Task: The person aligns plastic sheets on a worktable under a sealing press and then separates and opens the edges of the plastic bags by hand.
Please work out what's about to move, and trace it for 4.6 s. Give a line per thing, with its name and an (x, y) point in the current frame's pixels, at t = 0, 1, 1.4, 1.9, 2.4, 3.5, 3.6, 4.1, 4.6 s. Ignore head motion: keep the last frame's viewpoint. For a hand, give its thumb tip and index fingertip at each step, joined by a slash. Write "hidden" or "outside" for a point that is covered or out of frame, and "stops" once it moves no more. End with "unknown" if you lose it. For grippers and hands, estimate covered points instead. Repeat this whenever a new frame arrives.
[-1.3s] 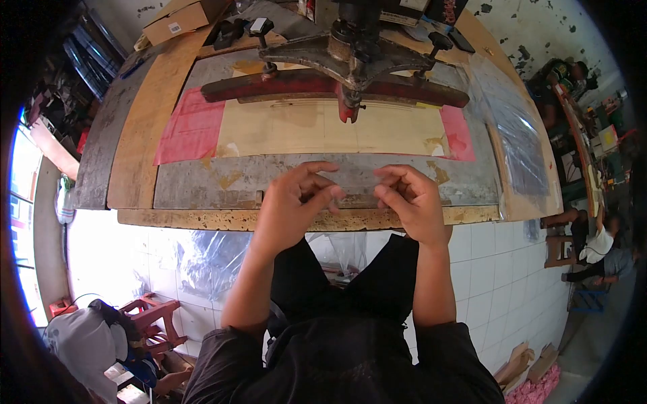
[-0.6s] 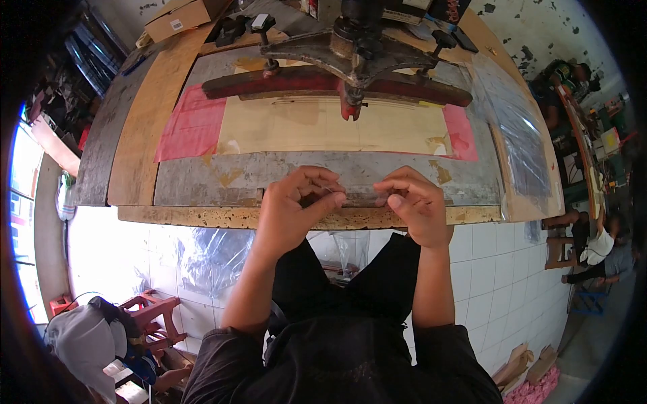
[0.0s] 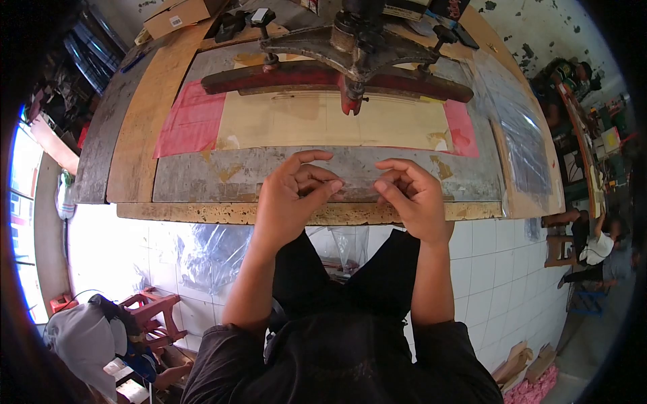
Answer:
left hand: (336, 184)/(328, 157) (332, 178)/(332, 178) (340, 197)/(340, 174) (341, 191)/(339, 179) (335, 184)/(338, 172) (335, 183)/(340, 177) (336, 184)/(341, 177) (350, 190)/(348, 188) (352, 196)/(348, 191)
right hand: (378, 186)/(377, 166) (379, 195)/(383, 164) (378, 193)/(376, 173) (378, 186)/(379, 179) (382, 185)/(383, 171) (383, 182)/(379, 172) (383, 181)/(379, 173) (377, 189)/(373, 176) (371, 190)/(370, 177)

